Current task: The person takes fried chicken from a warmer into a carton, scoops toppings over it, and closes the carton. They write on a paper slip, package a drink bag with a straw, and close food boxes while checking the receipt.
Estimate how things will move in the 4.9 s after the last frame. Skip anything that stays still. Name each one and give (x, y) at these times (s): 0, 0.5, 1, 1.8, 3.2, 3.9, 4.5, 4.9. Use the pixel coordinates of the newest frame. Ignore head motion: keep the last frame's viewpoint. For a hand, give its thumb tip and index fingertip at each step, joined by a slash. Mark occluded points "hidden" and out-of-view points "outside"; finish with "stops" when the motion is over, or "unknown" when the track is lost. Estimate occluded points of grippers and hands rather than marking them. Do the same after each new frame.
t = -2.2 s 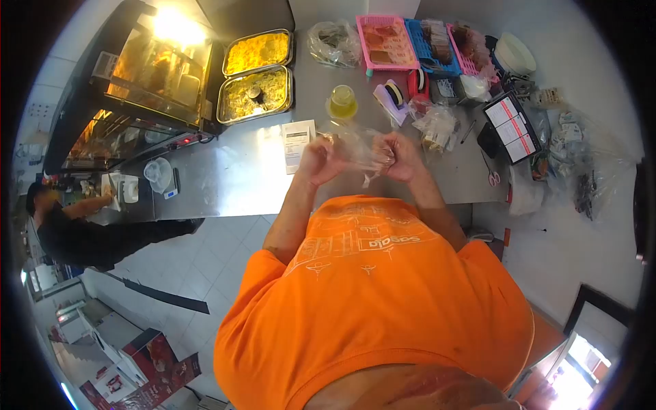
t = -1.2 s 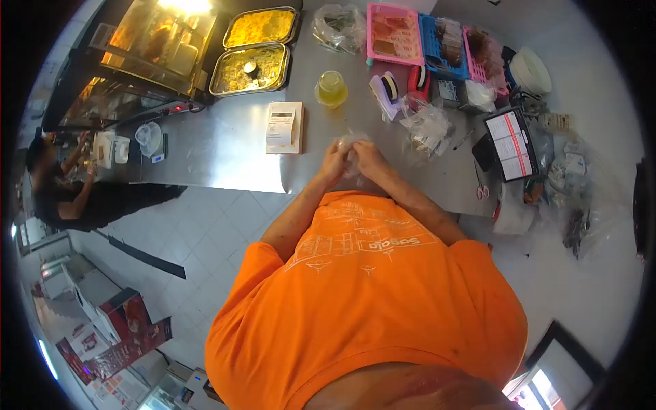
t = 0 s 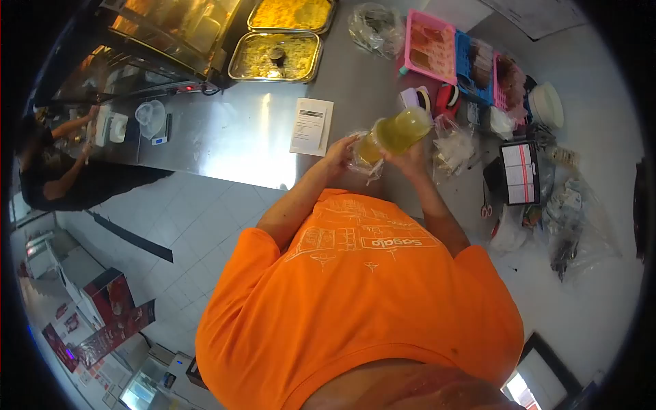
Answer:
clear plastic drink bag: (363, 157) (369, 162) (374, 155) (388, 161) (404, 147) (356, 167) stops
stacked cups of yellow drink: (395, 134) (377, 162) (376, 159) (388, 168) (423, 152) (360, 180) (358, 185) (359, 190)
wrapped black straws: hidden hidden hidden hidden (568, 130) (387, 129) (387, 133) (375, 150)
left hand: (355, 137)/(359, 140) (356, 141)/(364, 144) (365, 173)/(364, 170) (366, 138)/(373, 115) (368, 124)/(357, 101) (315, 135)/(331, 123) (325, 136)/(336, 119) (316, 129)/(333, 118)
right hand: (380, 151)/(389, 127) (372, 172)/(396, 149) (386, 137)/(386, 142) (407, 154)/(408, 150) (587, 149)/(585, 145) (448, 121)/(444, 111) (436, 129)/(433, 122) (419, 135)/(414, 130)

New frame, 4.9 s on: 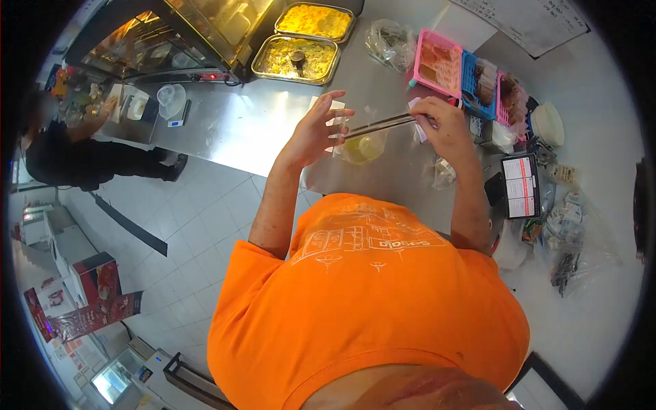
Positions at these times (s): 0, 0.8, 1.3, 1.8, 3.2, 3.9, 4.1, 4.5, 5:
clear plastic drink bag: (361, 143) (355, 144) (354, 142) (360, 145) (385, 154) (373, 142) (375, 146) (372, 138) (366, 138)
stacked cups of yellow drink: (363, 148) (363, 147) (360, 142) (370, 146) (405, 146) stops
wrapped black straws: (379, 125) (350, 129) hidden hidden hidden hidden hidden hidden hidden
left hand: (329, 98)/(344, 97) (332, 94)/(348, 93) (312, 99)/(329, 94) (322, 103)/(336, 99) (396, 134)/(397, 129) (375, 124)/(378, 127) (366, 137)/(374, 132) (367, 115)/(363, 117) (356, 152)/(350, 146)
right hand: (419, 114)/(415, 110) (362, 131)/(357, 128) (357, 136)/(350, 118) (382, 127)/(389, 120) (393, 122)/(393, 111) (382, 139)/(377, 138) (378, 130)/(382, 118) (367, 111)/(359, 110) (373, 105)/(371, 99)

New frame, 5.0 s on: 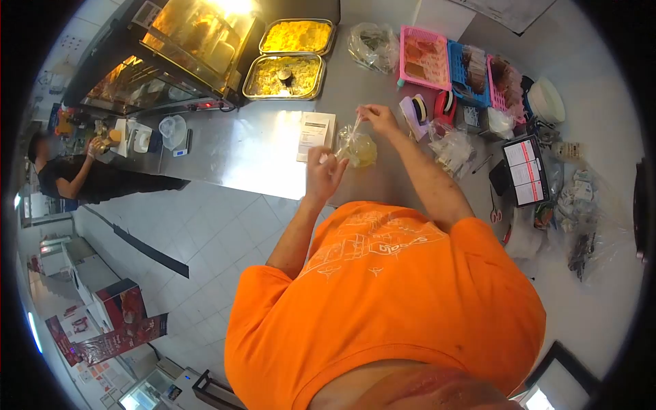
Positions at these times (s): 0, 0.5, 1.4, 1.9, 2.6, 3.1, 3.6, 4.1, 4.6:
clear plastic drink bag: (357, 147) (362, 119) (361, 105) stops
stacked cups of yellow drink: (361, 153) (356, 123) (363, 106) stops
white closed food box: (318, 135) (312, 135) (368, 167) stops
printed paper slip: (313, 135) (307, 135) (367, 168) (368, 169) (363, 170) (363, 170) (363, 170) (363, 170) hidden
ballpoint pen: (482, 165) hidden hidden (447, 182) (379, 179) (384, 188) (374, 171) (334, 146) (298, 125)
left hand: (345, 163)/(339, 158) (334, 137)/(322, 121) (365, 185)/(358, 163) (367, 187)/(358, 163) (369, 190)/(358, 163) (370, 192)/(358, 164) (368, 194)/(350, 165) (273, 245)/(257, 236) (210, 261)/(206, 261)
right hand: (359, 113)/(357, 107) (354, 136)/(368, 116) (484, 171)/(483, 162) (436, 165)/(433, 161) (371, 173)/(370, 173) (374, 181)/(374, 183) (375, 170)/(364, 160) (303, 157)/(296, 142) (159, 165)/(167, 161)

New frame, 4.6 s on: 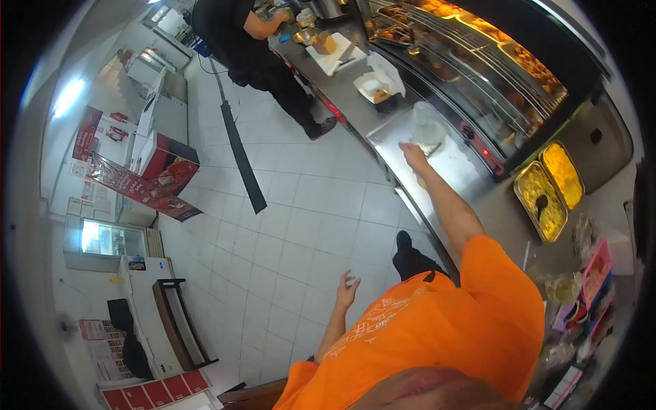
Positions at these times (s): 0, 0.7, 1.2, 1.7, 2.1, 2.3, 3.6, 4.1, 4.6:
printed order receipt: (373, 83) (334, 61) (293, 55) (286, 52) (316, 56) (342, 50) outside outside outside
orange Mang Katsu carton: (379, 88) (379, 88) (377, 85) (395, 100) (395, 134) (427, 174) (474, 200) stops
left hand: (360, 280)/(348, 270) (323, 174)/(321, 169) (294, 66)/(291, 48) (285, 66)/(287, 45) (311, 60)/(317, 48) (337, 57)/(343, 41) outside outside outside
right hand: (398, 142)/(402, 145) (342, 61)/(342, 61) (350, 63)/(355, 66) (389, 93)/(389, 100) (400, 143)/(398, 148) (431, 191)/(428, 195) (492, 149)/(494, 152) (472, 165)/(474, 165) (447, 195)/(448, 195)

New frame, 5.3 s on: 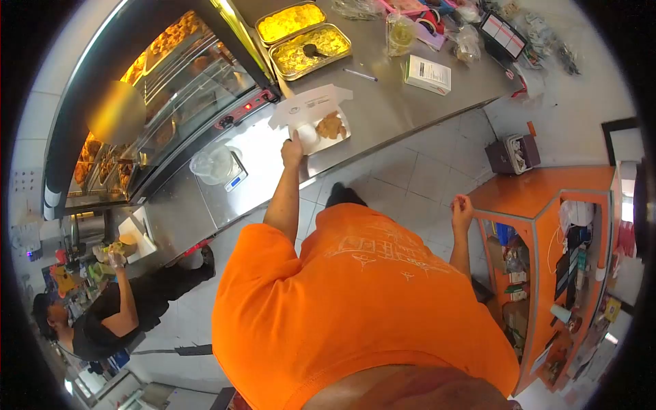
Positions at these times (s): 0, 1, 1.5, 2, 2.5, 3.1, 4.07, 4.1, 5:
orange Mang Katsu carton: (317, 122) (405, 53) (433, 67) (477, 47) (534, 100) (553, 208) (551, 238) stops
dark sauce packet: hidden hidden (427, 7) (514, 53) (562, 109) (559, 210) hidden hidden hidden
left hand: (298, 133)/(293, 142) (374, 63)/(375, 69) (428, 88)/(419, 95) (454, 47)/(444, 52) (499, 84)/(496, 90) (554, 186)/(548, 195) (551, 228)/(550, 220) (551, 227)/(550, 219) (563, 222)/(554, 221)
right hand: (455, 198)/(455, 197) (441, 1)/(441, 3) (426, 3)/(427, 1) (517, 54)/(511, 53) (562, 117)/(567, 112) (572, 226)/(571, 218) (557, 252)/(558, 254) stops

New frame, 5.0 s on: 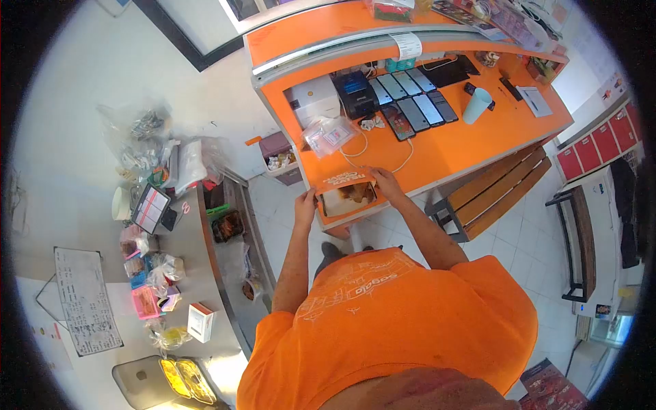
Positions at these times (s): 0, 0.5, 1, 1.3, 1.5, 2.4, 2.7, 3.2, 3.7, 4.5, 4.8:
orange Mang Katsu carton: (345, 193) (347, 198) (346, 196) (345, 193) (344, 193) (345, 198) (336, 193) (234, 277) (211, 365) (209, 363) (216, 364)
left hand: (313, 187)/(318, 192) (313, 193)/(319, 196) (320, 201)/(320, 195) (323, 201)/(316, 179) (334, 211)/(340, 182) (344, 222)/(352, 202) (346, 212)/(334, 190) (253, 296)/(232, 284) (226, 365)/(210, 366) (217, 355)/(209, 366) (222, 354)/(215, 366)
right hand: (370, 170)/(368, 170) (371, 174)/(371, 175) (371, 184)/(369, 180) (367, 185)/(368, 168) (365, 201)/(355, 180) (373, 211)/(363, 196) (362, 191)/(372, 171) (239, 277)/(241, 260) (197, 314)/(180, 303) (165, 301)/(154, 293) (168, 306)/(169, 301)

